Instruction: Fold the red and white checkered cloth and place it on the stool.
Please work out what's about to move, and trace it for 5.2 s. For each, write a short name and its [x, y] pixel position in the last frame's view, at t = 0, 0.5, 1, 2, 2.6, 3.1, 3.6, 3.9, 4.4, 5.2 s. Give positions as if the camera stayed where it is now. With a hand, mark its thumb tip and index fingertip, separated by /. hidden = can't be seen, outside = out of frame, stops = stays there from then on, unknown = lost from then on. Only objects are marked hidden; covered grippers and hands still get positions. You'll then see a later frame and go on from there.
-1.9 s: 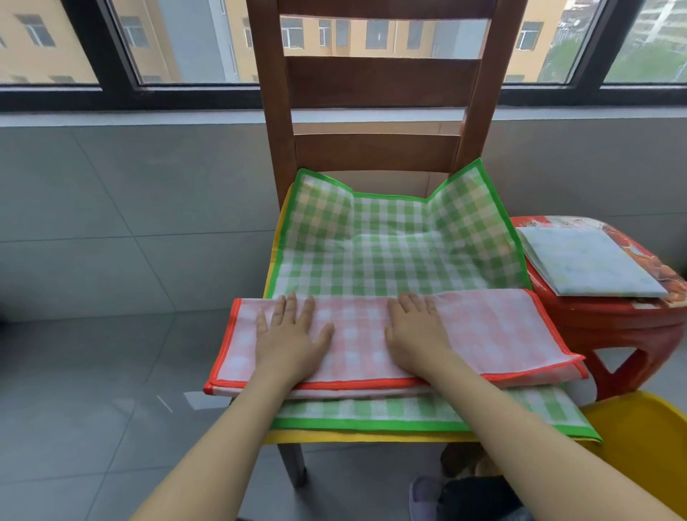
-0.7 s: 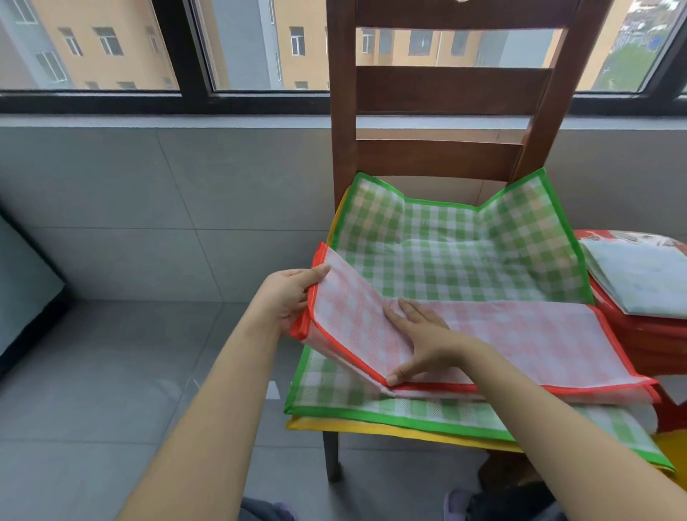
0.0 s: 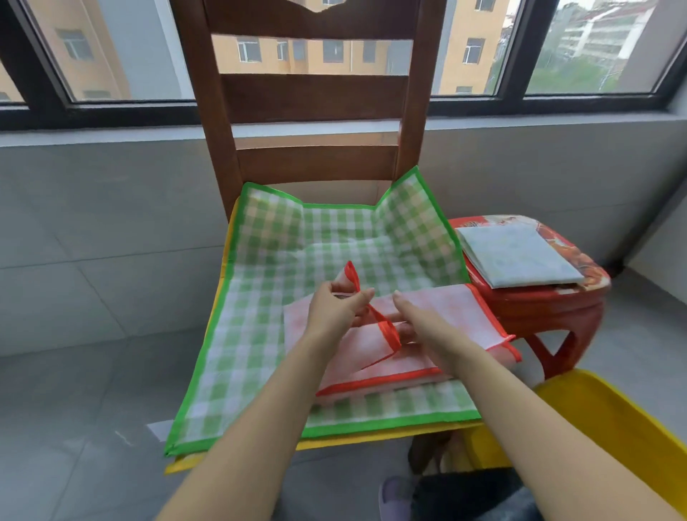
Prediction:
red and white checkered cloth: [392, 338] [398, 332] [371, 337] [331, 330] [338, 323] [336, 323] [332, 311] [340, 334] [343, 354] [340, 359]
left hand: [373, 292]/[356, 289] [351, 308]/[350, 296] [337, 296]/[328, 299] [319, 347]/[301, 311] [300, 308]/[298, 296] [292, 288]/[282, 299] [269, 275]/[284, 283] [289, 303]/[297, 300] [298, 331]/[314, 313] [327, 341]/[317, 307]
right hand: [384, 290]/[373, 322] [375, 357]/[376, 299] [379, 348]/[383, 305] [348, 337]/[357, 307] [370, 309]/[369, 295] [369, 295]/[372, 301] [379, 272]/[372, 283] [375, 288]/[369, 289] [368, 322]/[361, 307] [350, 341]/[360, 311]

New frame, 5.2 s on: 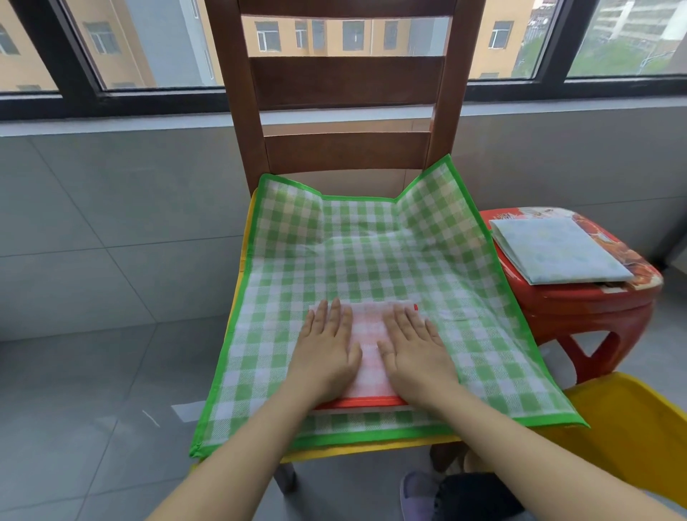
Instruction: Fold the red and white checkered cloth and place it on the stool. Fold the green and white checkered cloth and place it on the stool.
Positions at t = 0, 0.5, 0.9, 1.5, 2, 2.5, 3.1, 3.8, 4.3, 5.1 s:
red and white checkered cloth: [369, 352] [368, 350] [381, 335] [509, 250] [559, 228] [545, 243] [561, 239] stops
left hand: [356, 334]/[345, 299] [330, 332]/[304, 311] [337, 300]/[333, 302] [456, 236]/[464, 233] [538, 232]/[516, 217] [527, 251]/[514, 248] [529, 251]/[523, 247] [417, 442]/[414, 391] [395, 431]/[404, 392] [299, 316]/[301, 338]
right hand: [380, 335]/[389, 305] [397, 324]/[423, 299] [421, 300]/[422, 312] [572, 254]/[558, 247] [610, 231]/[603, 227] [596, 251]/[593, 237] [582, 254]/[572, 241] [435, 404]/[430, 384] [430, 423]/[428, 413] [444, 306]/[448, 311]

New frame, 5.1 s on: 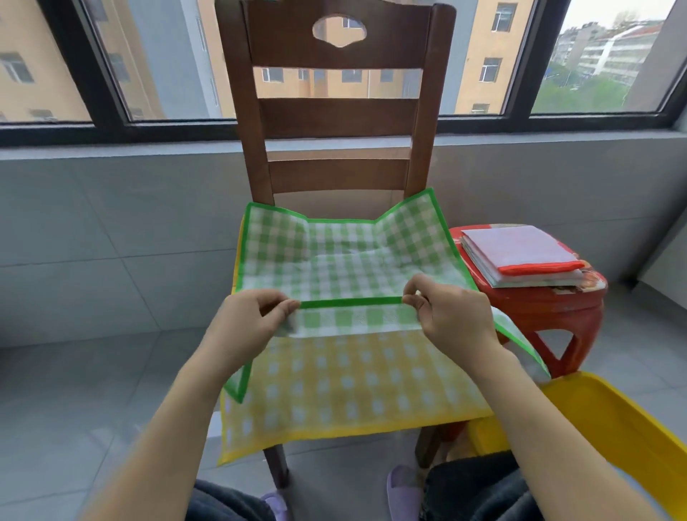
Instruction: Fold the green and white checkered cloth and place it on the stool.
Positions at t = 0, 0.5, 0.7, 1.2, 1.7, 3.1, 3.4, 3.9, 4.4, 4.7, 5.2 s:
green and white checkered cloth: [354, 281] [339, 265] [335, 272] [333, 281] [355, 284] [344, 276] [349, 272] [358, 271] [347, 272] [348, 271] [353, 271]
left hand: [294, 300]/[295, 317] [286, 228]/[286, 238] [294, 251]/[292, 262] [302, 269]/[299, 279] [288, 274]/[278, 285] [347, 294]/[337, 279] [345, 299]/[334, 280] [358, 285]/[335, 282] [349, 289]/[331, 271] stops
right hand: [410, 294]/[414, 299] [379, 223]/[374, 225] [377, 246]/[378, 250] [368, 261]/[377, 270] [353, 268]/[359, 276] [339, 258]/[338, 248] [370, 267]/[363, 246] [459, 240]/[469, 214] [475, 237]/[466, 250] [481, 252]/[486, 274] [490, 280]/[488, 297]

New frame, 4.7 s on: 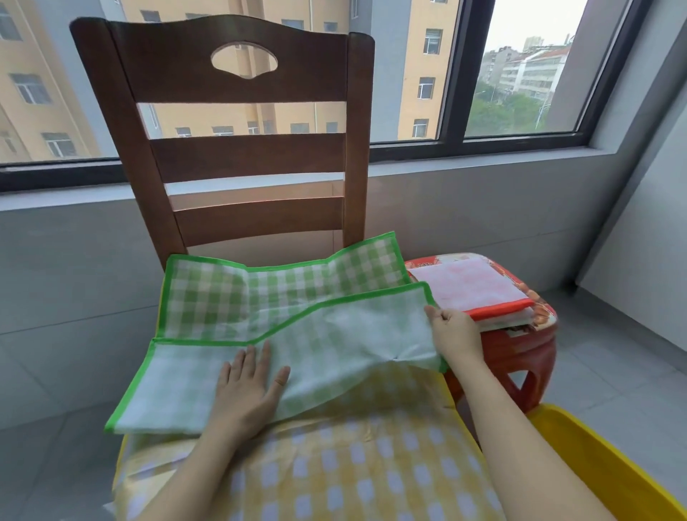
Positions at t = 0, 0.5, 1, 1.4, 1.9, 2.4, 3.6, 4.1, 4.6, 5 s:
green and white checkered cloth: [284, 333] [290, 335] [295, 340] [291, 343] [283, 341] [283, 341] [283, 341] [296, 338] [293, 334] [285, 349]
left hand: [283, 367]/[263, 337] [282, 367]/[264, 338] [290, 374]/[270, 343] [312, 376]/[296, 347] [320, 385]/[298, 348] [320, 386]/[298, 350] [252, 344]/[247, 345] [249, 270]/[250, 258] [246, 258]/[244, 266] [242, 328]/[242, 330]
right hand: [429, 302]/[437, 330] [442, 335]/[441, 358] [448, 355]/[452, 374] [445, 351]/[450, 372] [392, 360]/[392, 348] [374, 378]/[373, 350] [287, 374]/[289, 353] [288, 383]/[291, 365] [288, 373]/[288, 353] [289, 383]/[292, 359]

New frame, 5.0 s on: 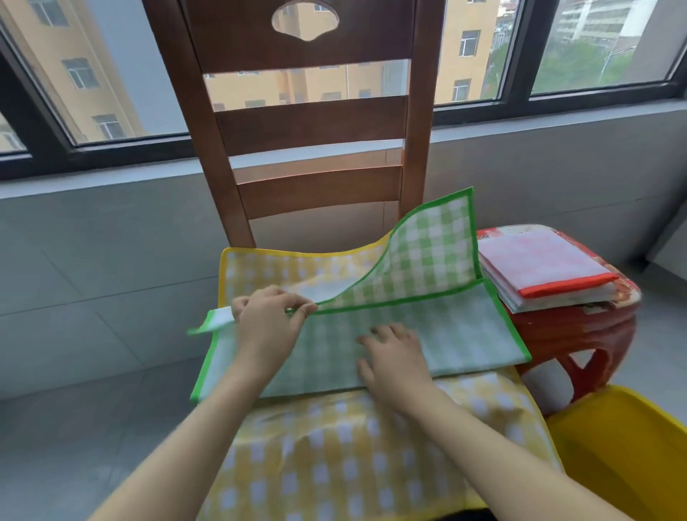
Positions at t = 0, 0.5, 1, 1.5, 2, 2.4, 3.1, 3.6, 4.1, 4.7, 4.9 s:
green and white checkered cloth: [360, 317] [356, 345] [349, 345] [350, 340] [350, 340] [350, 340] [350, 340] [350, 340] [353, 340] [342, 339] [341, 336]
left hand: [313, 297]/[312, 299] [308, 374]/[310, 374] [304, 383]/[304, 379] [333, 328]/[321, 299] [331, 329]/[325, 303] [331, 329]/[325, 303] [291, 331]/[274, 308] [268, 330]/[251, 311] [241, 327]/[231, 326] [237, 315]/[217, 310] [236, 327]/[234, 335]
right hand: [357, 350]/[356, 328] [378, 373]/[374, 366] [366, 374]/[354, 353] [367, 377]/[355, 357] [347, 330]/[343, 307] [392, 311]/[400, 290] [338, 329]/[338, 304] [294, 340]/[298, 312] stops

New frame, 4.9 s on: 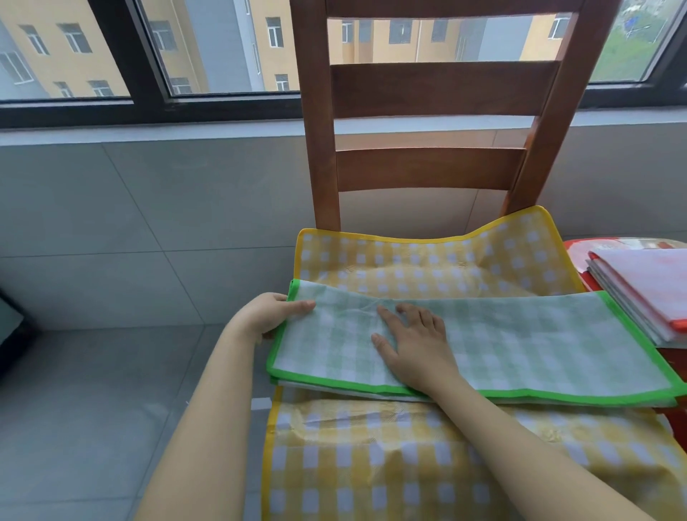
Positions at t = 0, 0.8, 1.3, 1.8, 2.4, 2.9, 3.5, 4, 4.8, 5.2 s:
green and white checkered cloth: [467, 346] [546, 350] [530, 347] [520, 346] [484, 340] [426, 360] [417, 358] [418, 356] [423, 353] [418, 351]
left hand: [318, 307]/[312, 314] [426, 253]/[406, 262] [494, 328]/[464, 316] [452, 304]/[448, 291] [439, 288]/[419, 294] [370, 364]/[342, 336] [398, 377]/[376, 335] [399, 373]/[374, 332] [401, 347]/[391, 333] [361, 318]/[354, 314]
right hand: [376, 331]/[381, 301] [424, 344]/[426, 313] [492, 351]/[487, 360] [495, 368]/[490, 336] [497, 346]/[491, 333] [458, 356]/[455, 336] [431, 386]/[442, 344] [433, 380]/[460, 337] [433, 370]/[451, 337] [459, 330]/[469, 323]

